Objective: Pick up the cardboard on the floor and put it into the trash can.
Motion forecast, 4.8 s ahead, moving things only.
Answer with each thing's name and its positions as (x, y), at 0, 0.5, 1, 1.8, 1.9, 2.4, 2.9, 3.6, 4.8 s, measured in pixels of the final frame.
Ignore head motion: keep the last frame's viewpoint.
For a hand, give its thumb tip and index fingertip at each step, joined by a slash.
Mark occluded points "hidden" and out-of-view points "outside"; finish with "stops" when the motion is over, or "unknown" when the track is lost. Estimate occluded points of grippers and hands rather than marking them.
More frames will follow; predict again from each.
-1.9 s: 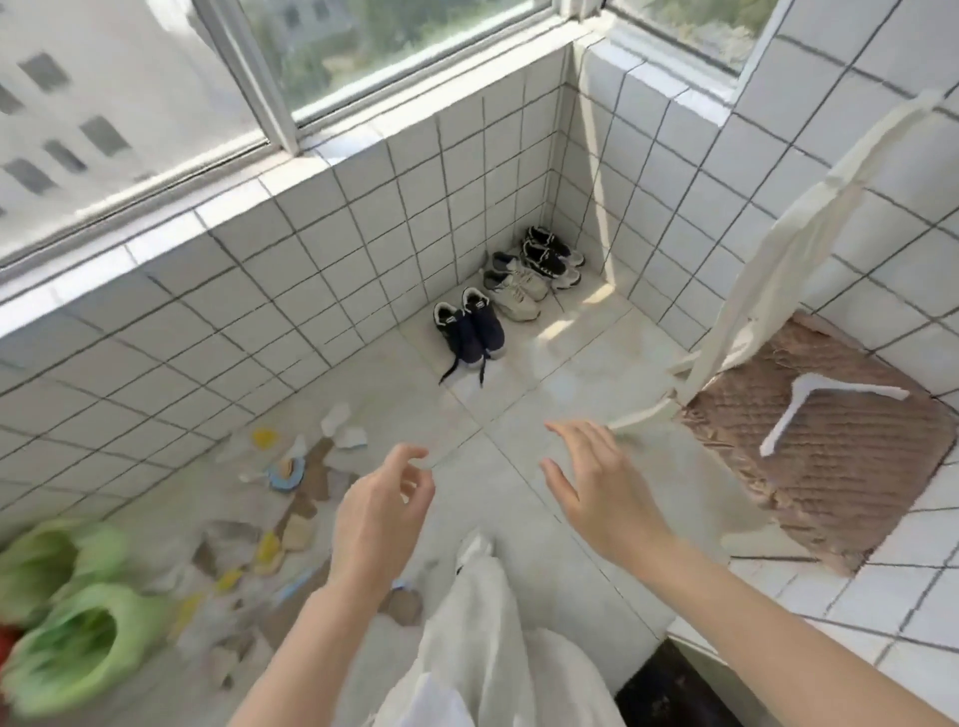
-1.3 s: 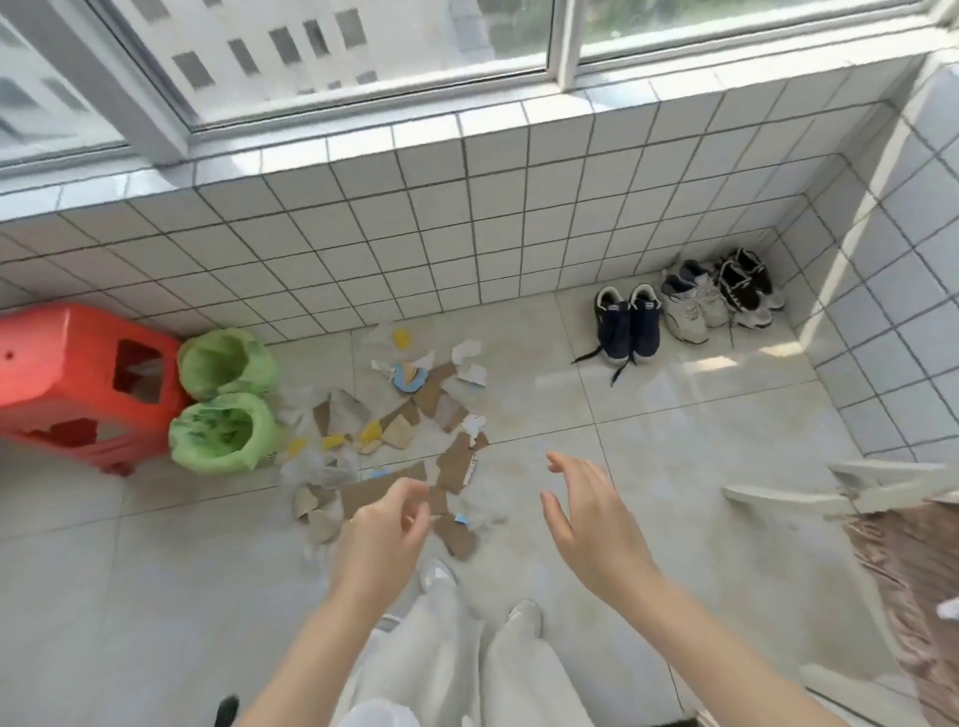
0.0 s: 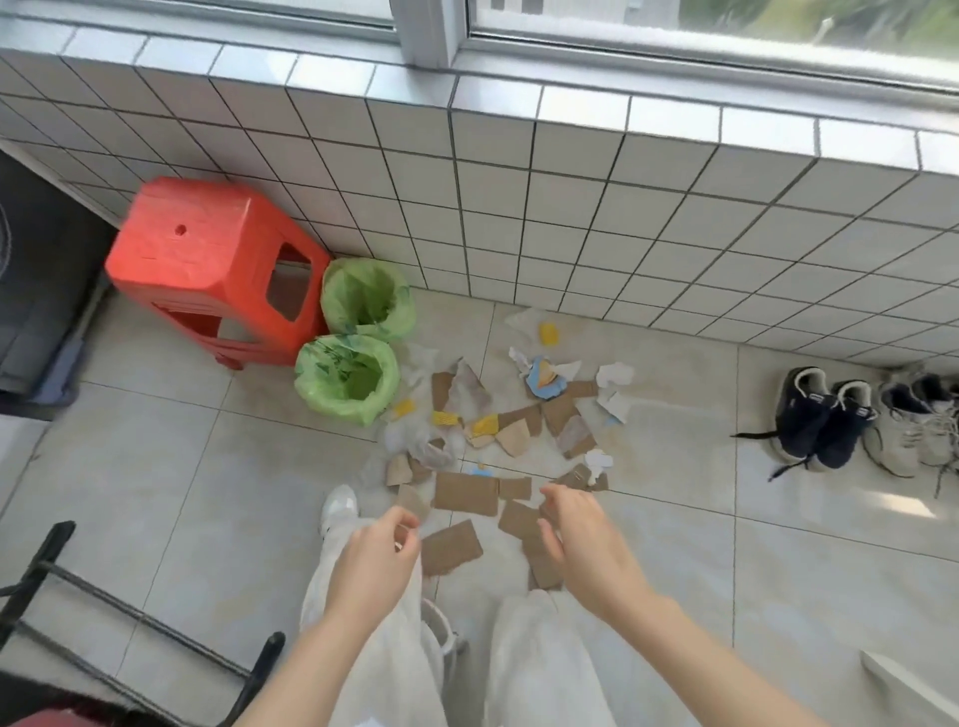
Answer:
rectangular brown cardboard piece: (466, 493) (466, 493) (466, 493) (456, 494) (457, 494) (466, 486) (469, 481) (488, 506) (518, 514)
folded brown cardboard piece: (450, 547) (450, 547) (450, 547) (450, 547) (450, 547) (450, 547) (465, 542) (466, 545) (481, 480)
left hand: (407, 534)/(420, 528) (362, 446)/(369, 449) (407, 474)/(414, 472) (427, 508)/(424, 506) (428, 507)/(425, 506) (444, 530)/(448, 527) (439, 539)/(464, 531) (454, 524)/(458, 522) (479, 479)/(477, 470)
right hand: (542, 513)/(543, 482) (450, 467)/(462, 451) (455, 478)/(461, 468) (462, 525)/(466, 487) (462, 523)/(467, 484) (472, 482)/(474, 474) (472, 475)/(473, 472) (496, 505)/(493, 507) (525, 507)/(524, 504)

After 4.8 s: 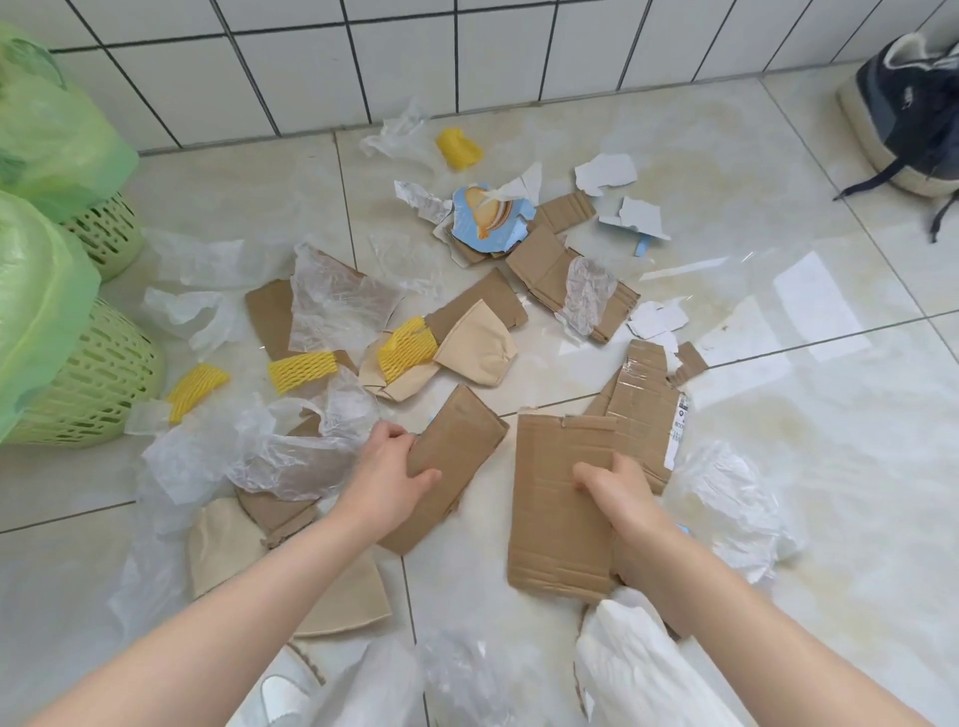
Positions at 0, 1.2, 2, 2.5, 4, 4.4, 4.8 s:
rectangular brown cardboard piece: (563, 502) (522, 483) (384, 403) outside outside stops
folded brown cardboard piece: (442, 465) (454, 473) (193, 416) outside outside outside outside
left hand: (437, 463)/(423, 449) (456, 480)/(439, 444) (205, 403)/(193, 381) outside outside outside (178, 312)/(193, 300)
right hand: (577, 476)/(571, 469) (519, 457)/(553, 439) (406, 384)/(388, 361) outside outside (203, 263)/(172, 271) (384, 357)/(372, 356)

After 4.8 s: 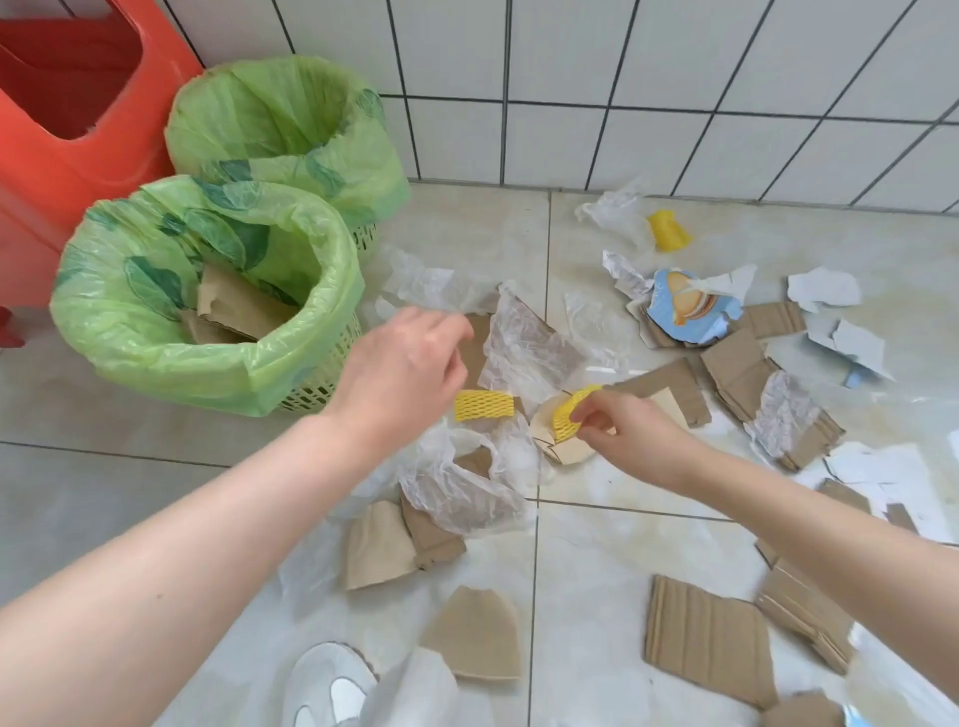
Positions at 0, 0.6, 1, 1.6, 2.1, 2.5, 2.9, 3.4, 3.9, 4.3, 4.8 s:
flattened tan paper cup: (474, 633) (474, 633) (490, 678) (429, 553) (456, 580) (507, 597) (575, 586) (583, 625) (554, 553) (569, 476) (636, 417)
creased tan paper cup: (378, 546) (378, 546) (378, 546) hidden hidden hidden (609, 631) (600, 690) (585, 605) (592, 524) hidden
ribbed square cardboard piece: (710, 639) (684, 627) (678, 646) (667, 557) (706, 600) (729, 588) (789, 594) (778, 611) (745, 589) (688, 571) (660, 577)
taped cardboard piece with label: (809, 600) (809, 600) (809, 600) (809, 600) (809, 600) (862, 580) (859, 533) (854, 540) (780, 506) (706, 488) (680, 490)
creased torn cardboard piece: (435, 534) (435, 534) (435, 534) (470, 556) (502, 575) (582, 534) (651, 535) (672, 554) (668, 552) (627, 556) (613, 564)
left hand: (451, 345)/(462, 337) (491, 602)/(485, 589) (484, 700)/(509, 625) (450, 553)/(435, 539) (471, 583)/(451, 574) (527, 602)/(510, 582) (616, 590)/(600, 559) (631, 626)/(614, 599) (599, 560)/(584, 520) (604, 482)/(579, 437) (671, 415)/(648, 391)
right hand: (588, 427)/(572, 421) (684, 653)/(676, 569) (680, 674)/(682, 604) (659, 546)/(694, 542) (707, 570)/(757, 574) (736, 562)/(778, 571) (790, 573)/(870, 572) (790, 582)/(865, 540) (752, 559)/(762, 542) (691, 536)/(697, 526) (662, 540)/(700, 529)

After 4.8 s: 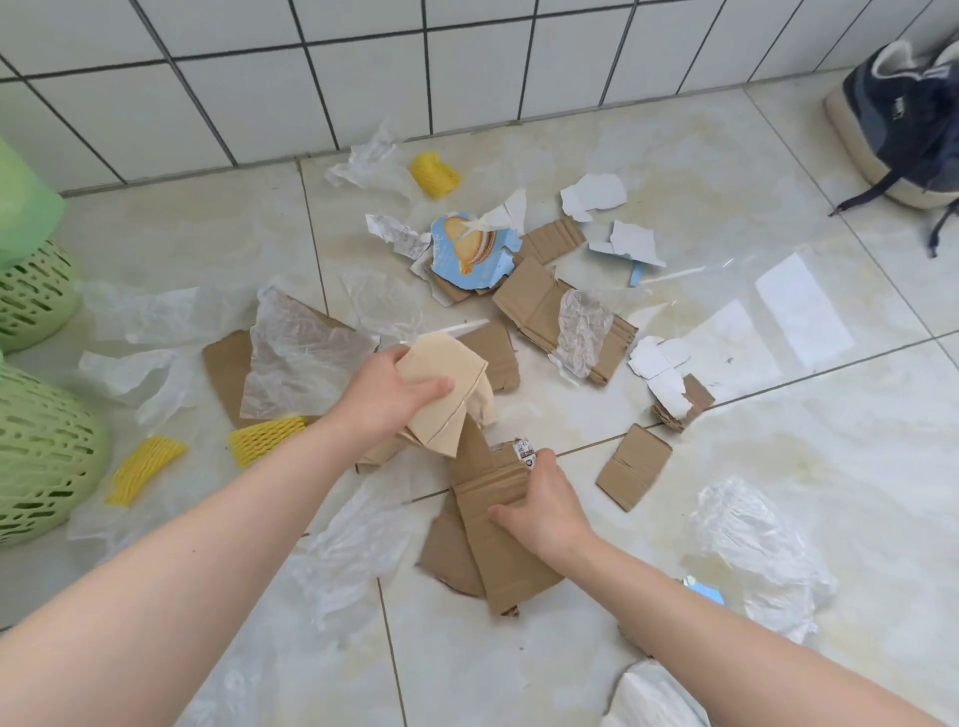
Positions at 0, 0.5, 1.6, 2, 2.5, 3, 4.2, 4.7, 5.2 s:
flattened tan paper cup: (442, 387) (492, 342) (401, 345) (172, 367) outside outside outside outside outside
creased tan paper cup: hidden hidden (442, 378) (259, 397) outside outside hidden hidden hidden
ribbed square cardboard piece: (509, 537) (518, 554) (507, 535) (456, 483) outside outside outside hidden hidden
taped cardboard piece with label: (479, 457) (476, 467) (437, 443) (359, 379) outside outside outside hidden hidden
creased torn cardboard piece: (451, 552) (458, 569) (426, 564) (348, 526) outside outside hidden hidden hidden
left hand: (455, 381)/(433, 360) (498, 338)/(482, 331) (417, 354)/(397, 328) (210, 382)/(170, 354) outside outside outside outside (69, 288)/(64, 262)
right hand: (494, 504)/(527, 478) (497, 522)/(528, 491) (482, 505)/(501, 453) (436, 452)/(435, 401) outside outside outside outside (341, 351)/(330, 337)

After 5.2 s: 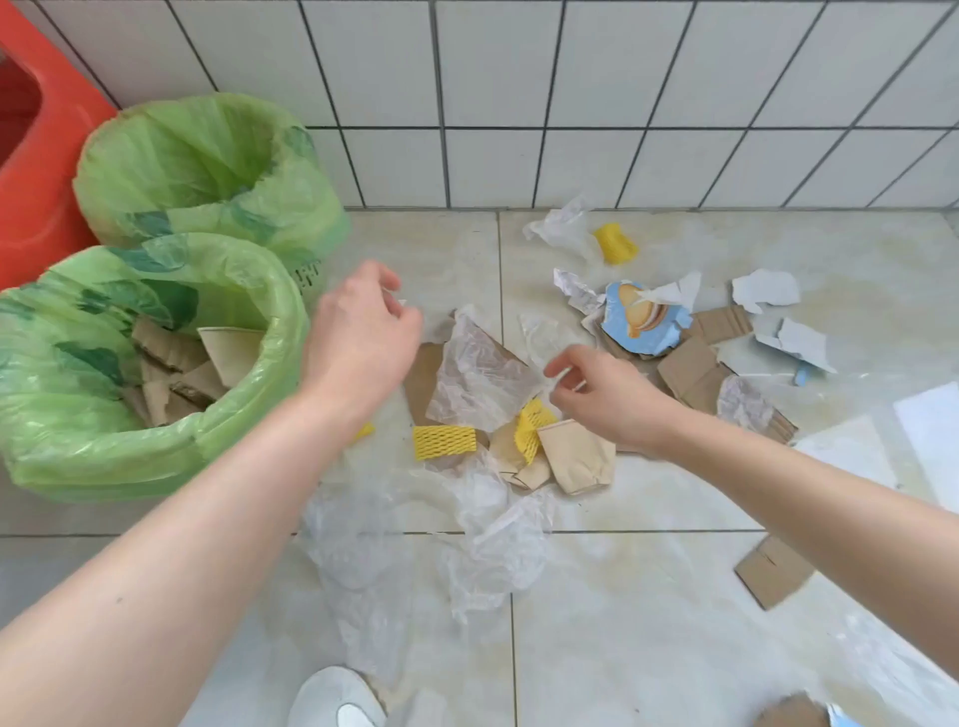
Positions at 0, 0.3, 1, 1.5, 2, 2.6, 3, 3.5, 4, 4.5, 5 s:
crushed tan paper cup: (577, 456) (577, 456) (597, 448) (596, 462) (607, 509) (670, 573) (677, 574) (664, 562) (752, 632) (732, 632) (719, 623)
small rectangular cardboard scrap: (775, 570) (775, 570) (776, 553) (757, 564) (784, 592) (825, 675) outside outside outside outside outside
rounded torn cardboard piece: (794, 712) (794, 712) (794, 712) (794, 712) (794, 712) outside (744, 689) (811, 644) outside outside outside
small blue and white paper scrap: (842, 717) (842, 717) (842, 717) (842, 717) (842, 717) (831, 710) (778, 653) (751, 593) (773, 572) (748, 570) (745, 650)
left hand: (401, 298)/(395, 277) (499, 417)/(504, 412) (597, 481)/(597, 419) (600, 495)/(585, 425) (619, 508)/(599, 462) (680, 554)/(665, 528) (685, 555)/(671, 531) (687, 537)/(675, 552) (785, 644)/(744, 601) (761, 645)/(738, 596) (741, 624)/(729, 598)
right hand: (557, 386)/(544, 372) (680, 498)/(669, 484) (811, 605)/(758, 525) (789, 580)/(768, 537) (767, 603)/(797, 608) outside outside/(761, 646) (798, 649)/(795, 609) outside outside outside

